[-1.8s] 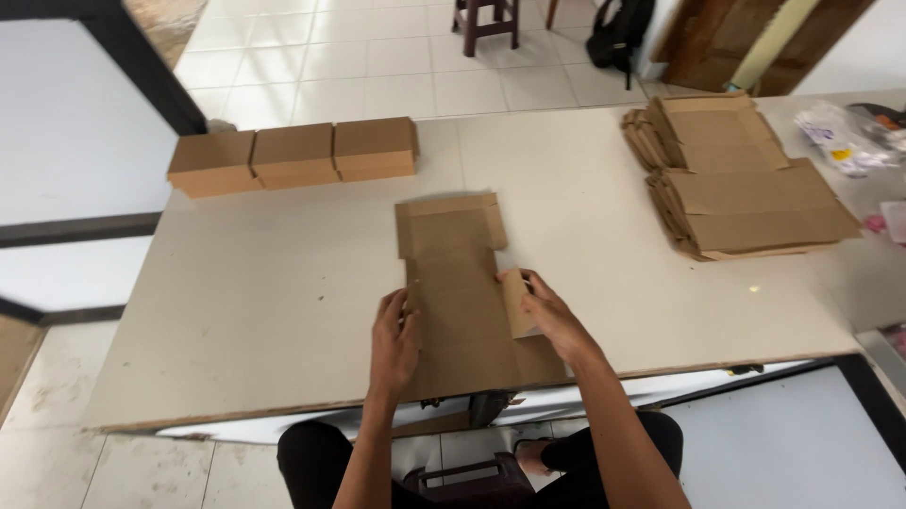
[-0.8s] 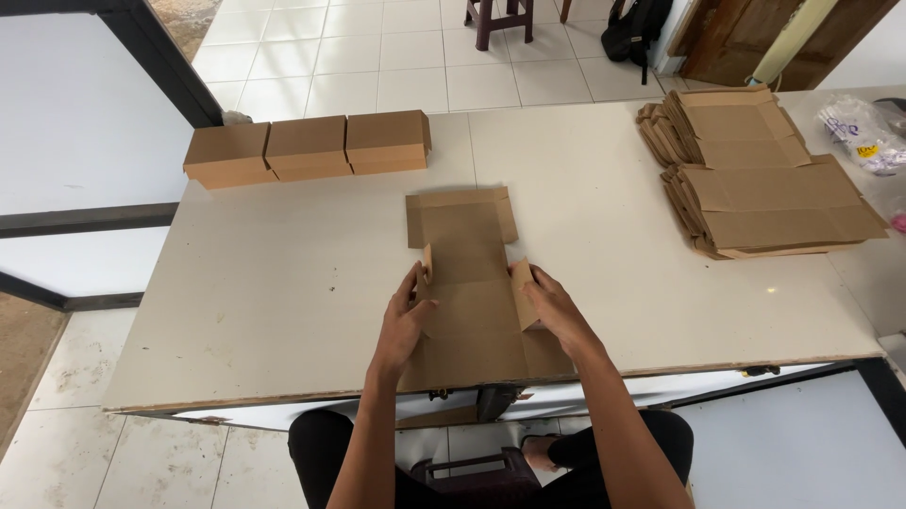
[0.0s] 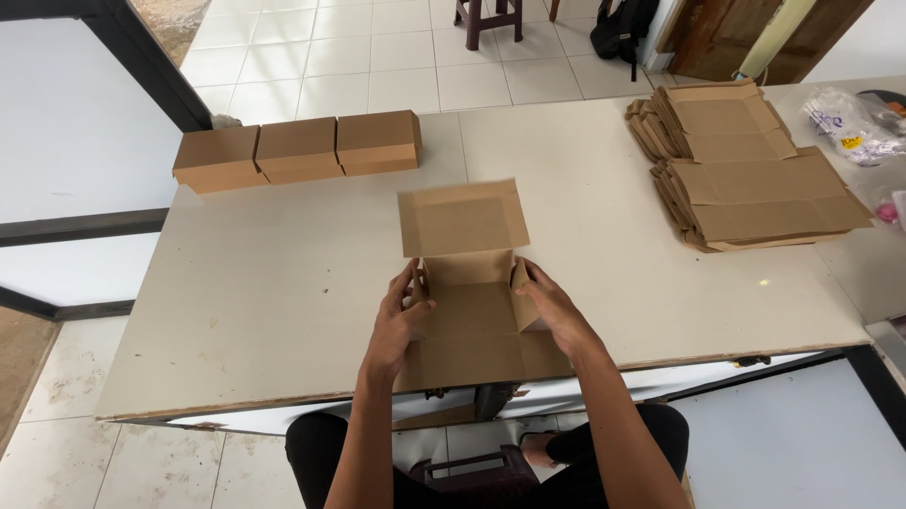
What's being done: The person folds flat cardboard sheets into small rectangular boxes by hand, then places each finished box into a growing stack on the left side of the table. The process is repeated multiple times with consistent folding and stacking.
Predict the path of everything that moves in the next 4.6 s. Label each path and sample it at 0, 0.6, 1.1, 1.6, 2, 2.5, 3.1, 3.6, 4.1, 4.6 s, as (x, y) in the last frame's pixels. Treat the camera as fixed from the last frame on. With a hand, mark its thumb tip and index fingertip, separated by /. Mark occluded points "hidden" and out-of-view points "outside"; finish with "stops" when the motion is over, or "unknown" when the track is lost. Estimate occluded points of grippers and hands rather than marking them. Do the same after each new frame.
brown cardboard folding box: (470, 290) (464, 278) (457, 273) (455, 274) (455, 265) (457, 261) (448, 265) (448, 262) (456, 258) (459, 252)
left hand: (437, 308)/(417, 262) (440, 277)/(419, 252) (434, 281)/(431, 265) (432, 279)/(428, 264) (435, 284)/(425, 261) (437, 291)/(421, 265) (442, 371)/(418, 277) (419, 301)/(405, 268) (423, 274)/(421, 260) (419, 262)/(422, 251)
right hand: (509, 287)/(513, 253) (494, 271)/(505, 240) (480, 339)/(482, 286) (498, 361)/(483, 293) (503, 300)/(496, 272) (504, 290)/(523, 255) (497, 290)/(502, 266) (507, 285)/(497, 277) (505, 268)/(510, 266) (501, 251)/(509, 246)

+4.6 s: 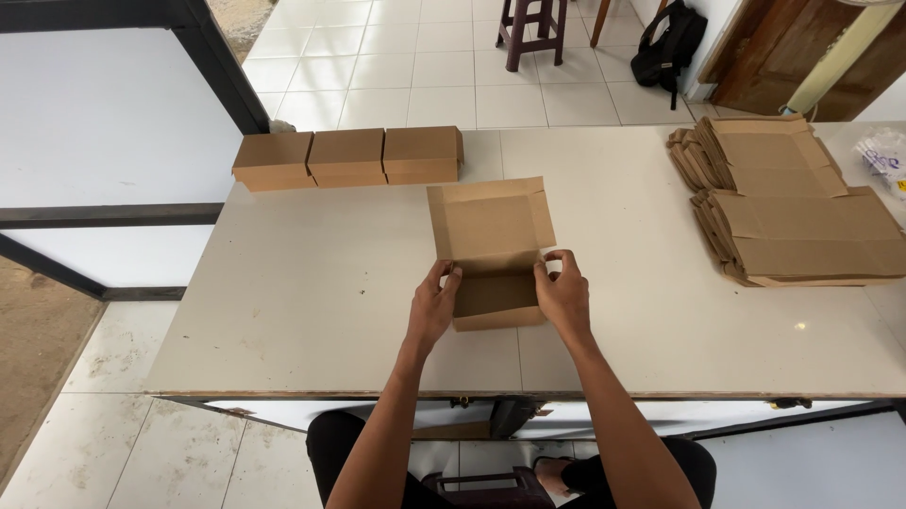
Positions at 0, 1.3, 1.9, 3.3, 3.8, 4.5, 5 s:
brown cardboard folding box: (495, 266) (498, 293) (495, 288) (502, 280) (506, 277) (497, 277) (490, 287)
left hand: (457, 272)/(459, 262) (440, 294)/(445, 278) (449, 319)/(443, 275) (532, 334)/(475, 261) (529, 333)/(480, 254) (490, 308)/(469, 265) (466, 318)/(467, 297)
right hand: (537, 268)/(544, 263) (542, 284)/(541, 256) (538, 282)/(532, 260) (542, 321)/(531, 277) (547, 315)/(533, 279) (545, 312)/(532, 265) (533, 315)/(535, 273)

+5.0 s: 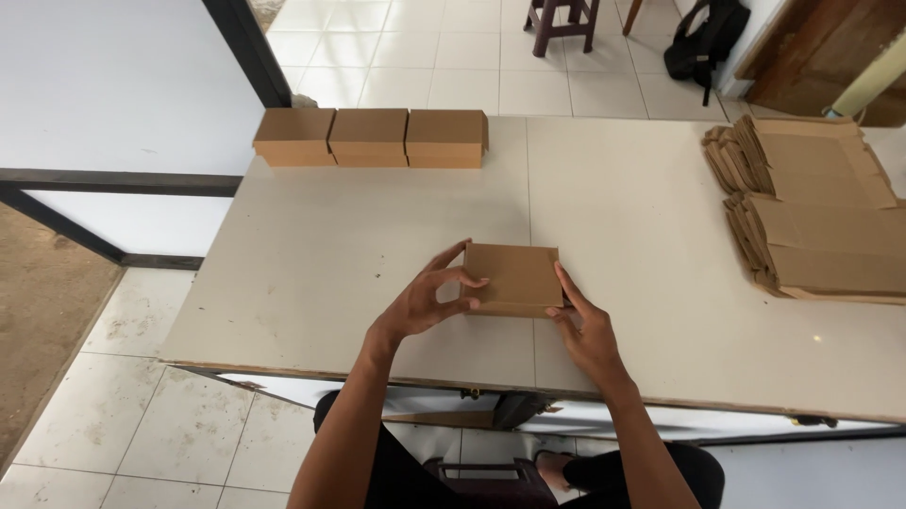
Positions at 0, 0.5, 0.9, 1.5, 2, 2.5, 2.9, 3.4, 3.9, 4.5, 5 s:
brown cardboard folding box: (511, 279) (453, 224) (316, 202) (253, 192) (253, 185) (443, 261) (518, 292) (517, 284) (522, 279) stops
left hand: (486, 309)/(487, 288) (449, 258)/(433, 233) (331, 228)/(306, 203) (279, 210)/(239, 196) (290, 224)/(242, 197) (427, 317)/(416, 263) (479, 333)/(500, 286) (486, 321)/(470, 256) (486, 303)/(470, 265) (491, 301)/(505, 268) (485, 308)/(487, 265)
right hand: (553, 310)/(558, 267) (556, 305)/(555, 280) (563, 302)/(552, 290) (566, 298)/(557, 288) (565, 292)/(557, 284) (548, 309)/(574, 259) (562, 334)/(554, 294) (550, 308)/(549, 296) (545, 306)/(555, 260) (554, 309)/(550, 272) (554, 312)/(555, 270)

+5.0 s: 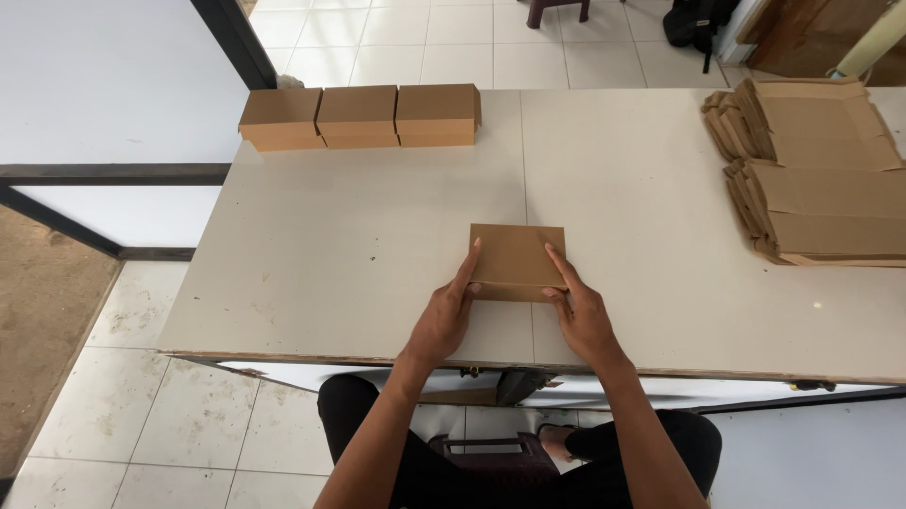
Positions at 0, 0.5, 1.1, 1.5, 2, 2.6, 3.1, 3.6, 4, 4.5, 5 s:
brown cardboard folding box: (517, 262) (520, 263) (268, 192) (251, 178) stops
brown cardboard folding box: (835, 212) (835, 212) (835, 212) (835, 212) (835, 212) (835, 212) (837, 164) (523, 277) (516, 264) (522, 260) (517, 268)
left hand: (478, 288)/(478, 244) (489, 297)/(499, 233) (286, 224)/(233, 198) (275, 196)/(212, 181) (274, 186)/(213, 172) (337, 276)/(324, 255) (324, 281)/(316, 261) (342, 286)/(345, 266) (452, 318)/(445, 285) (512, 321)/(500, 283) (515, 342)/(505, 348)
right hand: (547, 290)/(548, 247) (605, 280)/(606, 245) (591, 278)/(588, 252) (586, 277)/(579, 258) (589, 277)/(579, 261) (781, 249)/(797, 224) (780, 204)/(770, 204) (531, 343)/(526, 309) (576, 319)/(606, 289) (506, 335)/(512, 296) (521, 352)/(527, 359)

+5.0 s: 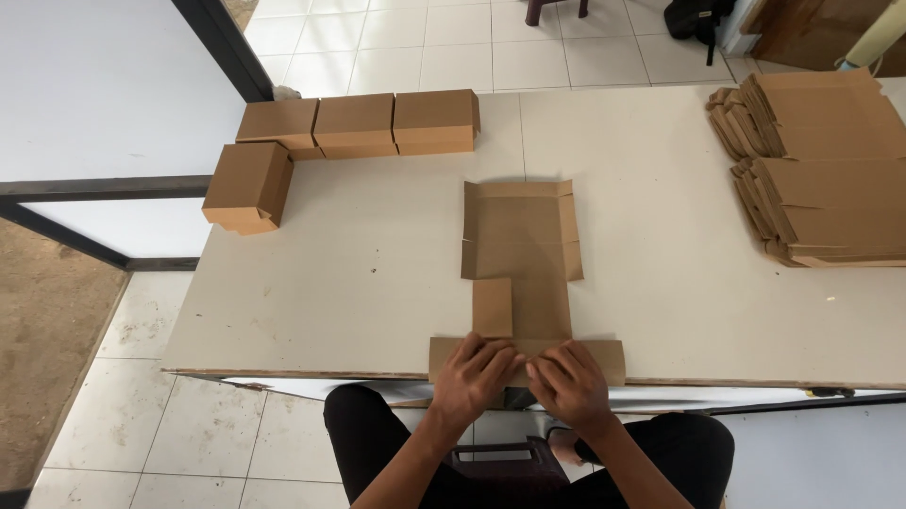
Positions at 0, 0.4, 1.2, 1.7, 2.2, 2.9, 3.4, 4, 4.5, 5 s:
brown cardboard folding box: (522, 283) (518, 279) (517, 263) (518, 264) (514, 278) (519, 276) (518, 277) (521, 277) stops
left hand: (523, 353)/(513, 359) (504, 381)/(497, 330) (493, 319)/(480, 279) (485, 342)/(496, 321) (473, 280)/(458, 256) (503, 278)/(505, 257) (500, 248)/(496, 211) (504, 232)/(506, 207) (506, 216)/(522, 180) (505, 215)/(497, 190)
right hand: (530, 363)/(535, 369) (527, 387)/(531, 328) (536, 357)/(526, 318) (548, 344)/(549, 317) (553, 272)/(563, 258) (538, 275)/(539, 258) (544, 241)/(549, 212) (539, 228)/(540, 211) (554, 209)/(535, 177) (550, 209)/(554, 191)

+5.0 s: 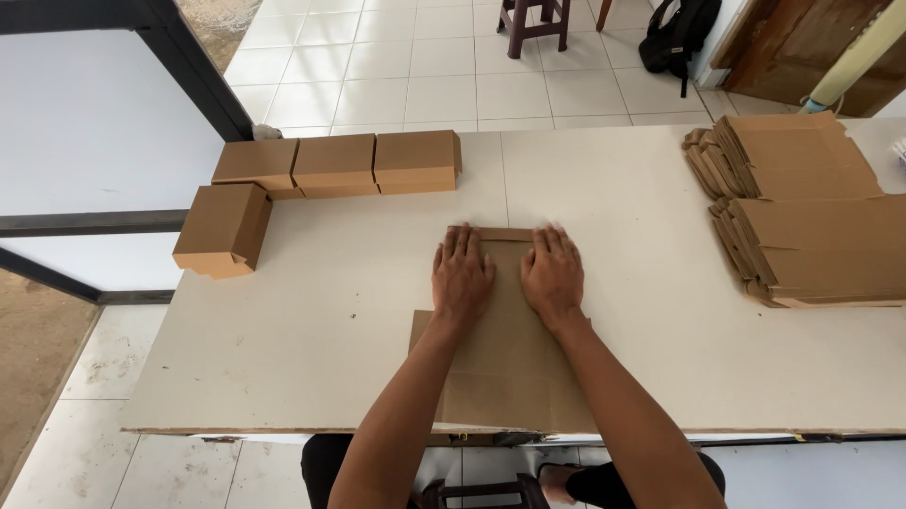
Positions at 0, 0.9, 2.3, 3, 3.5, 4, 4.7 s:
left hand: (486, 258)/(478, 232) (482, 261)/(453, 207) (481, 245)/(475, 219) (490, 245)/(474, 222) (485, 250)/(479, 226) (451, 236)/(444, 216) (461, 342)/(427, 305)
right hand: (531, 251)/(535, 232) (526, 246)/(548, 207) (545, 229)/(551, 220) (509, 233)/(525, 228) (512, 243)/(512, 225) (565, 361)/(586, 324) (541, 345)/(571, 323)

